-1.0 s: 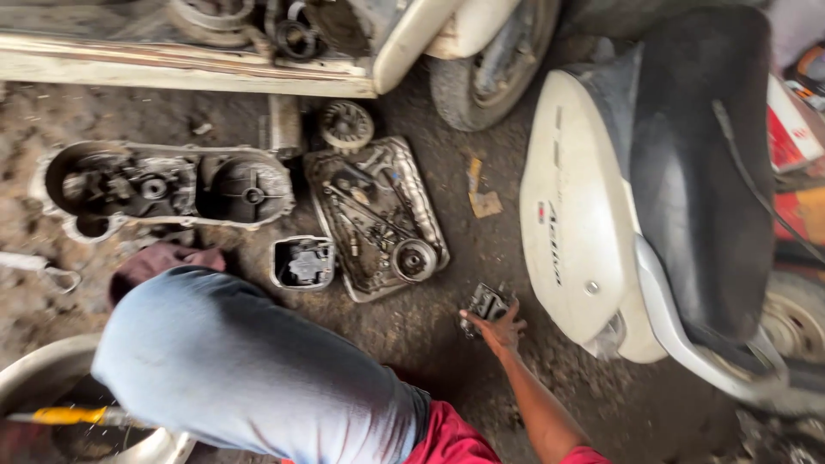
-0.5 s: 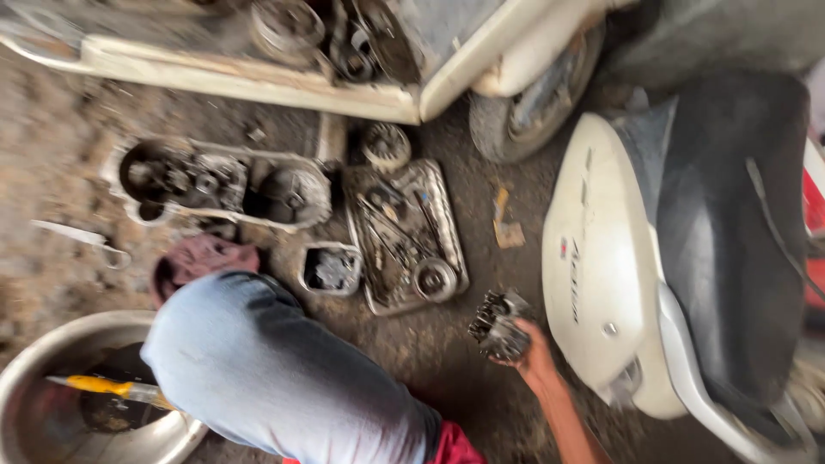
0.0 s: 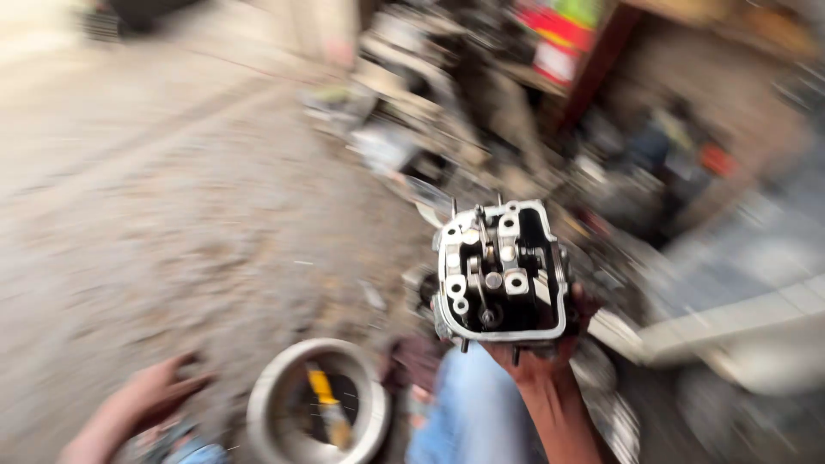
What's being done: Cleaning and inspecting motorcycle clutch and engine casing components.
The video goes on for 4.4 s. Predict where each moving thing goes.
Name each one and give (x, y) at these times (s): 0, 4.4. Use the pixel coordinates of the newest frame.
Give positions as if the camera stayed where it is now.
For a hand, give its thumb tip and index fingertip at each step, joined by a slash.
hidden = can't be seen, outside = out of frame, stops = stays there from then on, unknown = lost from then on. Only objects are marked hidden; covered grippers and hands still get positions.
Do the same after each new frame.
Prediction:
metal engine cylinder head: (499, 275) outside
right hand: (573, 299)/(523, 263) outside

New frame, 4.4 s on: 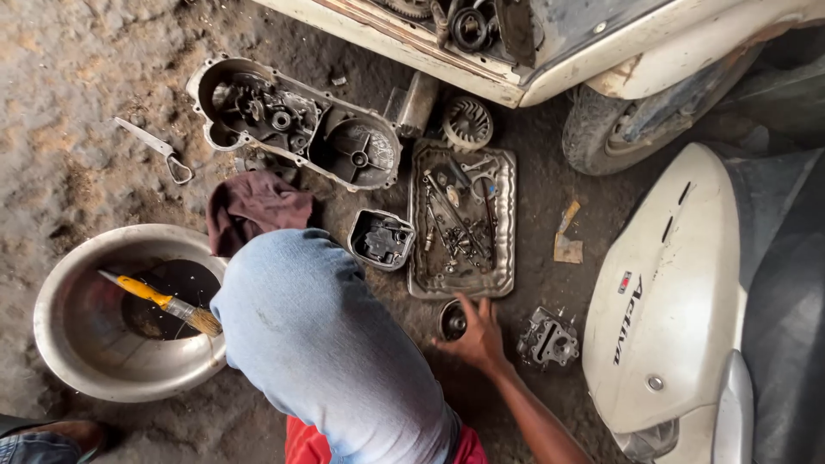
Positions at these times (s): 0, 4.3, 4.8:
metal engine cylinder head: (548, 339) (504, 247) (473, 213)
round metal clutch drum: (456, 320) (452, 282) (452, 282)
right hand: (433, 340)/(460, 286) (485, 271)/(530, 231) (457, 240)/(491, 196)

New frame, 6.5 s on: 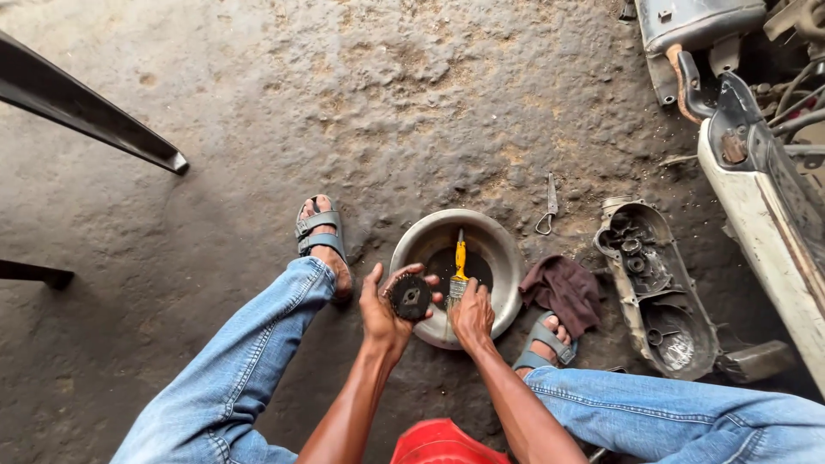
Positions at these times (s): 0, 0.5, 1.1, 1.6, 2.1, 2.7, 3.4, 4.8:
dark toothed sprocket: (410, 296) (414, 277) (439, 281) (437, 280) (451, 286) (450, 295) (446, 290) (449, 289)
yellow-handled paintbrush: (460, 268) (478, 277) (526, 288) (539, 295) (504, 296) (487, 298) (474, 301) (452, 318)
left hand: (376, 266)/(422, 267) (372, 261)/(414, 248) (402, 260)/(440, 255) (405, 258)/(439, 253) (417, 261)/(456, 263) (415, 267)/(453, 271) (413, 265)/(451, 268) (422, 267)/(460, 270)
right hand: (454, 303)/(471, 282) (468, 302)/(480, 283) (490, 287)/(501, 270) (500, 285)/(514, 271) (461, 285)/(476, 273) (453, 292)/(462, 277) (457, 299)/(459, 282) (452, 307)/(453, 282)

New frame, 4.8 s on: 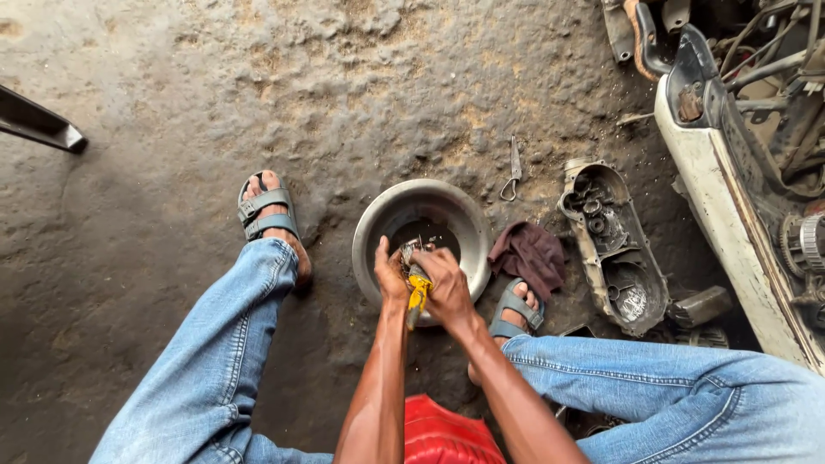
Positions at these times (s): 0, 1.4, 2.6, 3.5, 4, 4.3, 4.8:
dark toothed sprocket: (410, 256) (417, 247) (410, 246) (411, 238) (420, 251) (418, 247) (410, 253)
yellow-handled paintbrush: (418, 285) (425, 283) (415, 302) (413, 285) (421, 273) (416, 271) (417, 301)
left hand: (380, 237)/(419, 237) (393, 232)/(412, 224) (384, 230)/(403, 221) (391, 229)/(410, 221) (399, 240)/(419, 236) (397, 239)/(417, 233) (379, 233)/(412, 227)
right hand: (417, 274)/(417, 248) (413, 271)/(415, 248) (427, 277)/(421, 252) (420, 274)/(418, 244) (417, 278)/(418, 242) (414, 274)/(415, 241) (408, 295)/(404, 266)

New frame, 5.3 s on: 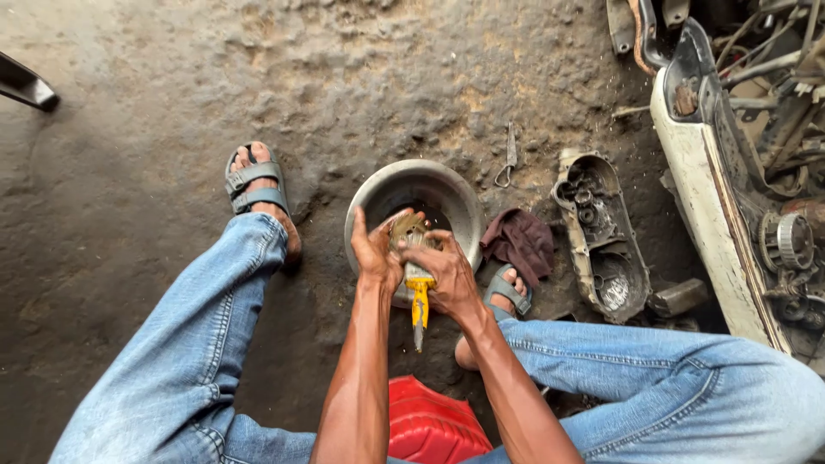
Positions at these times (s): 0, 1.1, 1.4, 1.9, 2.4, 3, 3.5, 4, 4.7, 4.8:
dark toothed sprocket: (407, 235) (414, 234) (408, 241) (411, 231) (415, 243) (424, 236) (426, 245) (406, 248) (410, 241) (412, 243)
yellow-handled paintbrush: (419, 286) (460, 231) (449, 231) (461, 220) (456, 216) (491, 237) (491, 233) (499, 236) (458, 230) (465, 240)
left hand: (353, 208)/(411, 209) (399, 217)/(420, 215) (384, 215)/(424, 219) (371, 207)/(426, 210) (373, 206)/(431, 212) (410, 220)/(424, 214) (409, 226)/(422, 225) (393, 214)/(397, 218) (396, 217)/(421, 215) (391, 214)/(422, 214)
right hand: (405, 282)/(401, 253) (423, 230)/(440, 219) (415, 233)/(442, 219) (416, 238)/(426, 226) (411, 233)/(427, 223) (444, 224)/(456, 221) (439, 230)/(450, 226) (447, 232)/(456, 223) (414, 228)/(428, 217) (418, 228)/(431, 219)

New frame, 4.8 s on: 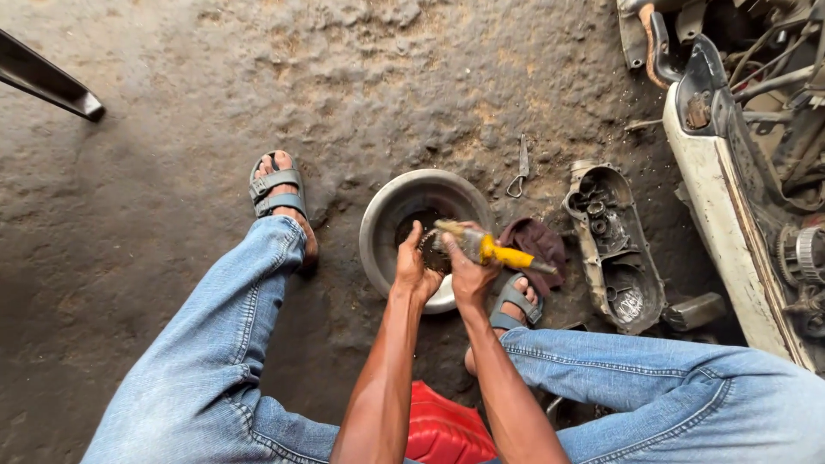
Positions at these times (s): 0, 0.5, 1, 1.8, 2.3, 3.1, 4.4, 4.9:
yellow-handled paintbrush: (490, 249) (470, 253) (469, 239) (478, 257) (486, 249) (486, 252) (465, 243) (513, 228)
left hand: (414, 221)/(446, 222) (390, 221)/(450, 225) (393, 220)/(445, 225) (407, 216)/(444, 221) (415, 220)/(446, 221) (411, 222)/(441, 217) (381, 214)/(444, 218) (401, 213)/(435, 207)
right hand: (443, 235)/(456, 226) (425, 251)/(441, 241) (432, 237)/(443, 224) (435, 259)/(446, 240) (444, 242)/(453, 229) (448, 239)/(458, 233) (435, 260)/(447, 236) (454, 235)/(460, 221)

